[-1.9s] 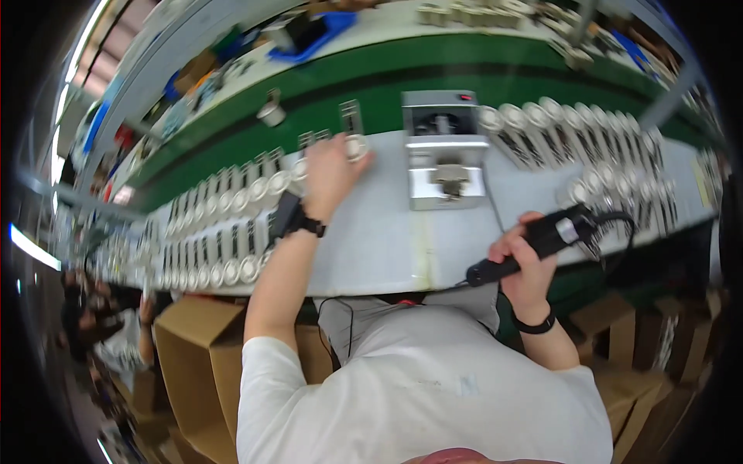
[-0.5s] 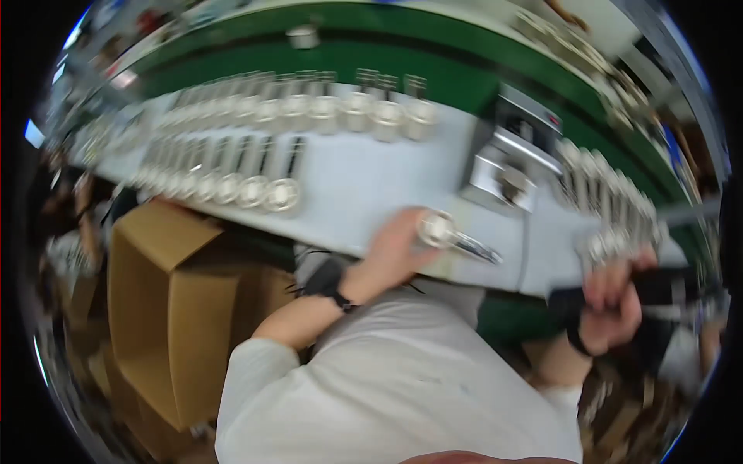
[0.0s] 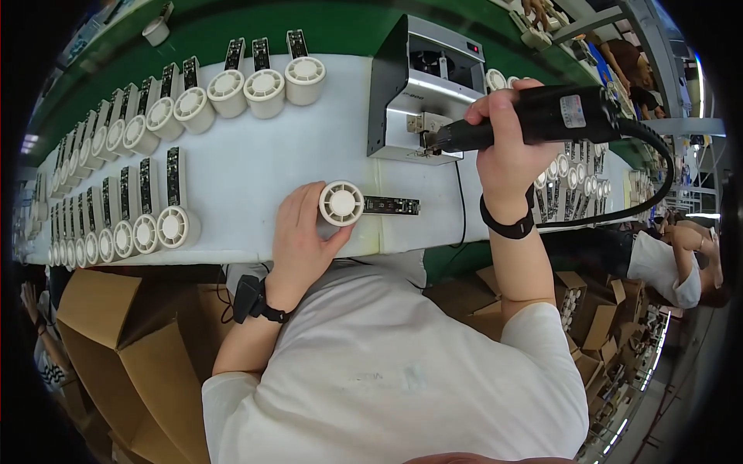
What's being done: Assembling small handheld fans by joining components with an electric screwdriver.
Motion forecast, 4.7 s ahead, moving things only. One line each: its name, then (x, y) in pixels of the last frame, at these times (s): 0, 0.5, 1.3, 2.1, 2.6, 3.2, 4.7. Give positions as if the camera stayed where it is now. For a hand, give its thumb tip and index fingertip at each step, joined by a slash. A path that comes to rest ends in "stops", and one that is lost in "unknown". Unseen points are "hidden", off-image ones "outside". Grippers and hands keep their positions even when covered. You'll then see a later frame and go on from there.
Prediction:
black electric screwdriver: (534, 118) (524, 168) (510, 177) (536, 128) (532, 186) (516, 202) (502, 164)
right hand: (491, 94)/(507, 79) (493, 151)/(507, 124) (475, 161)/(490, 145) (517, 106)/(530, 85) (506, 162)/(523, 133) (488, 192)/(503, 165) (466, 151)/(479, 109)

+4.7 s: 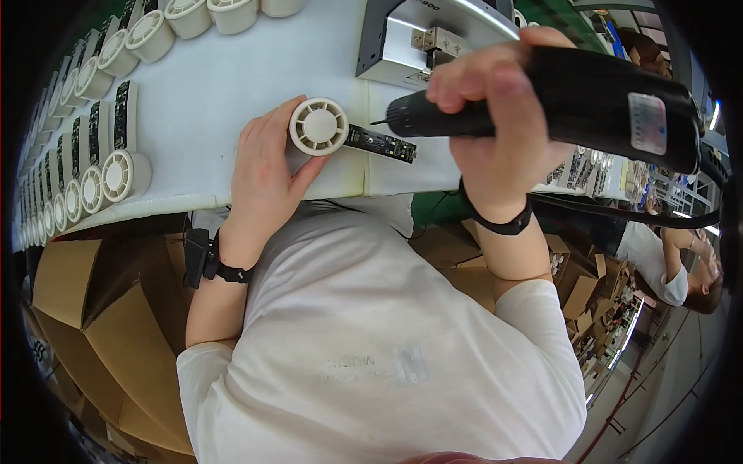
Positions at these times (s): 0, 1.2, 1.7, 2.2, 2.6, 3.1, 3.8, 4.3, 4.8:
black electric screwdriver: (557, 104) (598, 86) (579, 70) (526, 143) (509, 132) (500, 157) (589, 173) (581, 180) (573, 187)
white handheld fan: (329, 130) (332, 130) (332, 130) (330, 128) (329, 129) (323, 131) (277, 139) hidden hidden
left hand: (322, 151)/(304, 98) (324, 153)/(305, 100) (325, 152)/(305, 99) (324, 153)/(307, 100) (324, 153)/(307, 101) (322, 152)/(306, 101) (258, 149)/(193, 140) unknown
right hand: (513, 75)/(531, 31) (588, 47)/(603, 28) (559, 39)/(570, 23) (446, 125)/(472, 53) (426, 117)/(459, 58) (376, 143)/(410, 98) (624, 174)/(623, 146) (593, 171)/(593, 149) (574, 176)/(575, 159)

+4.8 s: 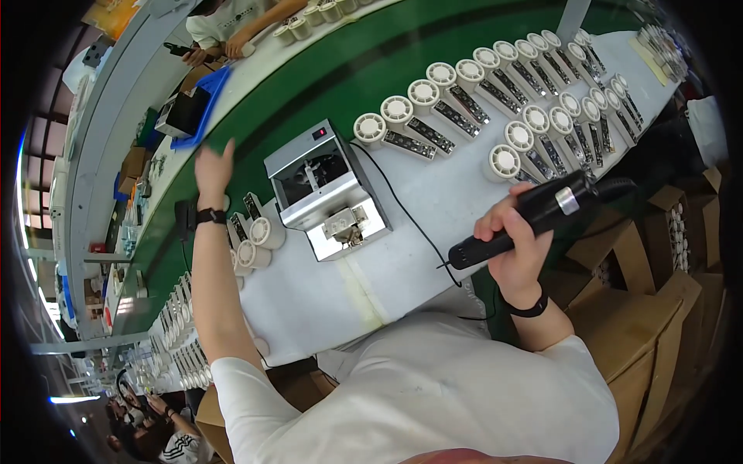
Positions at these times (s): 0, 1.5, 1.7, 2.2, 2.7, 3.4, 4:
black electric screwdriver: (525, 220) (351, 198) (360, 215) (394, 231) (385, 235) (344, 205) (403, 253)
white handheld fan: (378, 131) (340, 298) stops
left hand: (237, 143)/(213, 144) (363, 304)/(325, 286) stops
right hand: (511, 213)/(511, 187) (318, 206)/(315, 180) (333, 224)/(331, 194) (367, 232)/(368, 202) (357, 241)/(359, 230) (324, 215)/(320, 184) (381, 251)/(380, 219)

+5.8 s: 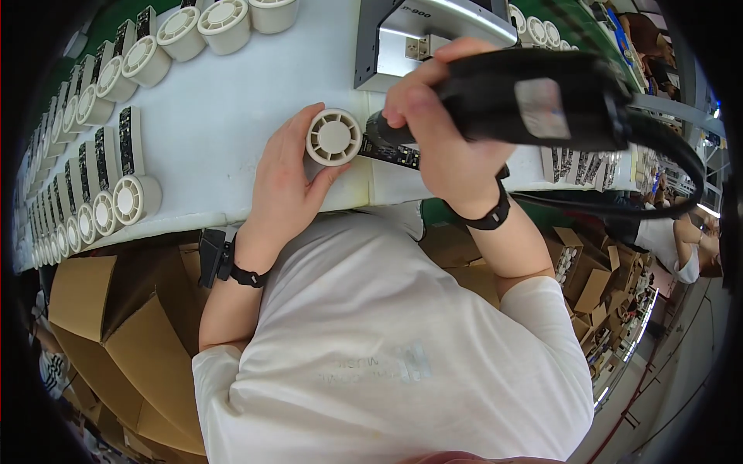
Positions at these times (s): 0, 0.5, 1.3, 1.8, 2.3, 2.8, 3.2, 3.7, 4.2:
black electric screwdriver: (505, 102) (545, 119) (522, 117) (595, 83) (575, 109) (529, 147) (596, 114) (577, 68) (546, 152)
right hand: (418, 95)/(441, 45) (497, 98)/(521, 38) (393, 106)/(420, 68) (578, 39)/(591, 22) (543, 73)/(562, 37) (440, 131)/(476, 66) (582, 77)/(603, 47) (547, 30)/(563, 13) (508, 123)/(535, 58)

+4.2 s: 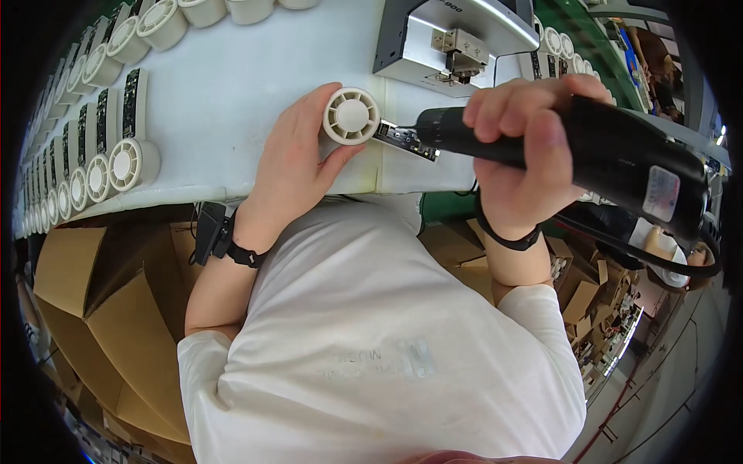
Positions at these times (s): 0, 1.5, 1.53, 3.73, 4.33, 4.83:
black electric screwdriver: (569, 148) (574, 215) (578, 213) (505, 174) (589, 260) (623, 111)
white handheld fan: (359, 121) (353, 149) (350, 152) hidden outside outside
white handheld fan: hidden (557, 141) (557, 141) (557, 141) (530, 159) (354, 126)
left hand: (354, 143)/(341, 87) (349, 178)/(348, 130) (348, 188)/(349, 141) outside (506, 161)/(529, 125) (348, 147)/(329, 97)
right hand: (537, 118)/(565, 62) (608, 232)/(615, 178) (624, 235)/(626, 188) (512, 159)/(507, 150) (588, 250)/(595, 230) (582, 63)/(608, 53)

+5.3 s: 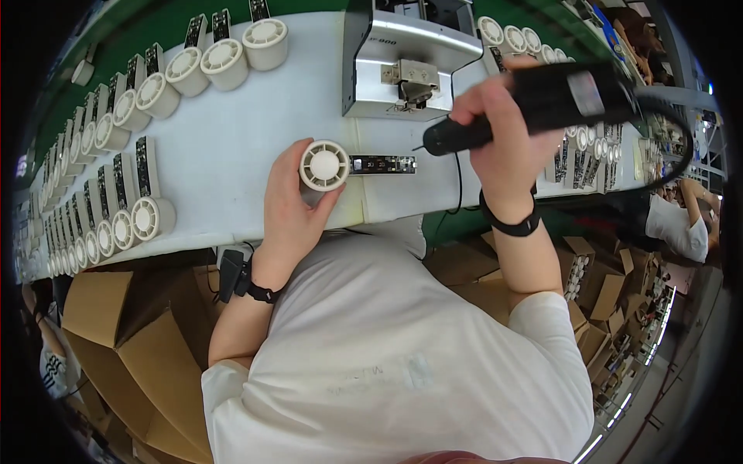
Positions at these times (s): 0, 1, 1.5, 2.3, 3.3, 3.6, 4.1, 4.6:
black electric screwdriver: (534, 107) (551, 172) (556, 204) (552, 191) (520, 128) (530, 111) (518, 51) (536, 168)
left hand: (334, 183)/(308, 141) (377, 192)/(379, 153) (412, 196)/(414, 185) (399, 204)/(402, 172) unknown
right hand: (484, 86)/(501, 61) (551, 155)/(563, 111) (563, 202)/(581, 138) (540, 176)/(565, 128) (470, 112)/(487, 99) (490, 85)/(511, 57) (459, 45)/(482, 16) (498, 149)/(521, 115)

